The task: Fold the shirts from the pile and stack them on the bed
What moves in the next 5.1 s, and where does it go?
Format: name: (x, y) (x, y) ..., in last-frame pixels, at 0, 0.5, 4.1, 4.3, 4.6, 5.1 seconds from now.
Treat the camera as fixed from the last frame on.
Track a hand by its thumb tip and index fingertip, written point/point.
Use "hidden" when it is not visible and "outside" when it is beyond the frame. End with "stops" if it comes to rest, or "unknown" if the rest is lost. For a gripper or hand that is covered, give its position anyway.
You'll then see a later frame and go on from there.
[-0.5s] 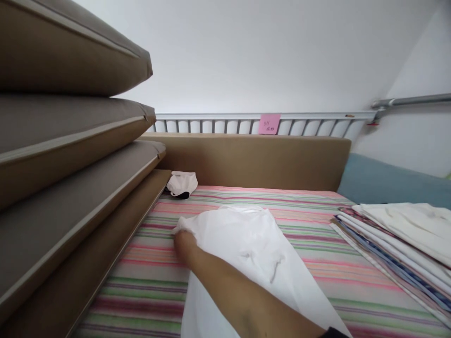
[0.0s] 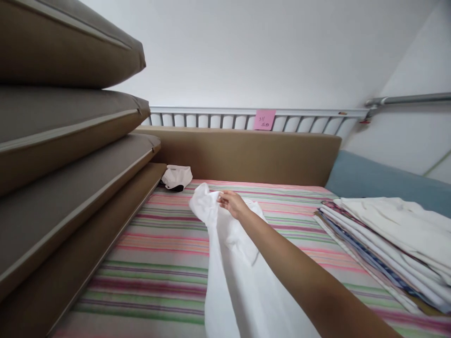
white short-sleeved shirt: (240, 272) (253, 290) (252, 276) (252, 276) (254, 285) (256, 307)
right hand: (218, 194)/(219, 194) (232, 205)/(235, 203) (317, 288)/(308, 285) outside outside outside

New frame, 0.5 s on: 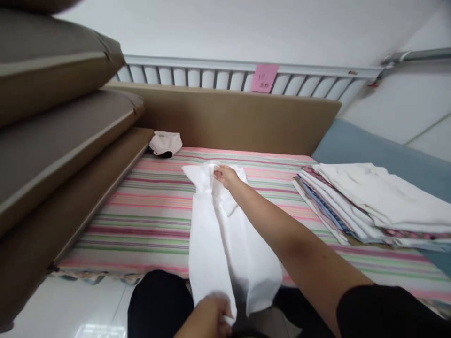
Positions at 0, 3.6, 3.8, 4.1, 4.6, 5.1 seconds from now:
white short-sleeved shirt: (227, 235) (229, 226) (229, 226) (229, 232) (229, 246) (232, 254)
right hand: (215, 169)/(218, 167) (276, 232)/(271, 230) (295, 278)/(288, 278) (276, 291)/(273, 294) (267, 317)/(264, 314) (288, 334)/outside

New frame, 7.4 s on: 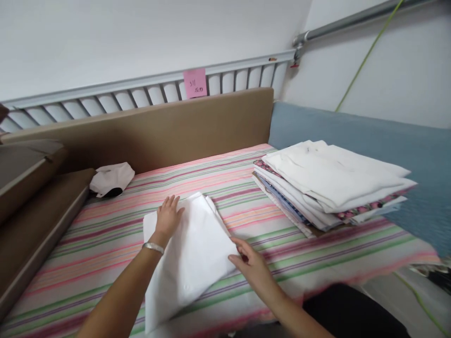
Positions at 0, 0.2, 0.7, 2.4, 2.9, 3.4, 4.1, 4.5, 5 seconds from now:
white short-sleeved shirt: (190, 252) (189, 251) (195, 247) (194, 250) (197, 251) (198, 255) (182, 193) (211, 256) (212, 253)
left hand: (183, 208)/(180, 198) (192, 198)/(187, 192) (201, 186)/(199, 192) (147, 222)/(149, 227) (151, 218)/(152, 221) (162, 218)/(154, 218) (121, 226)/(120, 216) (148, 337)/(156, 315) (165, 269)/(166, 266)
right hand: (230, 255)/(229, 241) (232, 252)/(231, 246) (235, 258)/(248, 267) (214, 203)/(214, 210) (209, 199)/(211, 204) (206, 201)/(210, 200) (230, 178)/(224, 175) (281, 275)/(269, 267) (260, 256)/(256, 251)

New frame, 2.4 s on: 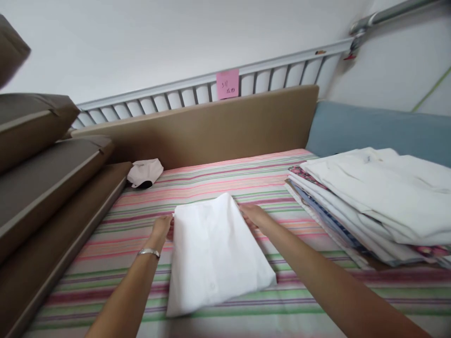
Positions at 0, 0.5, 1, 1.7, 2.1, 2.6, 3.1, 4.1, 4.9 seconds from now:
white short-sleeved shirt: (215, 252) (217, 253) (218, 257) (212, 193) (234, 262) (236, 260) (233, 261) (234, 264) (232, 261)
left hand: (173, 215)/(174, 221) (176, 213)/(177, 216) (186, 214)/(178, 213) (158, 216)/(157, 206) (169, 327)/(177, 308) (187, 265)/(188, 262) (188, 263)/(189, 266) (198, 278)/(199, 280) (215, 267)/(207, 247)
right hand: (240, 207)/(239, 214) (234, 203)/(235, 207) (230, 204)/(235, 203) (269, 183)/(262, 179) (322, 305)/(305, 292) (293, 276)/(288, 269) (286, 272)/(285, 271) (279, 278)/(275, 257) unknown

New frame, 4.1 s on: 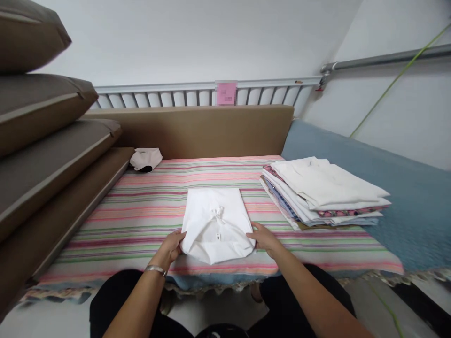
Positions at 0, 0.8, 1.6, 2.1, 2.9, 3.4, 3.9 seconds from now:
white short-sleeved shirt: (217, 225) (216, 226) (216, 224) (238, 231) (242, 222) (244, 219) (304, 198)
left hand: (192, 232)/(192, 235) (203, 229)/(199, 217) (191, 229)/(188, 230) (232, 262)/(231, 266) unknown

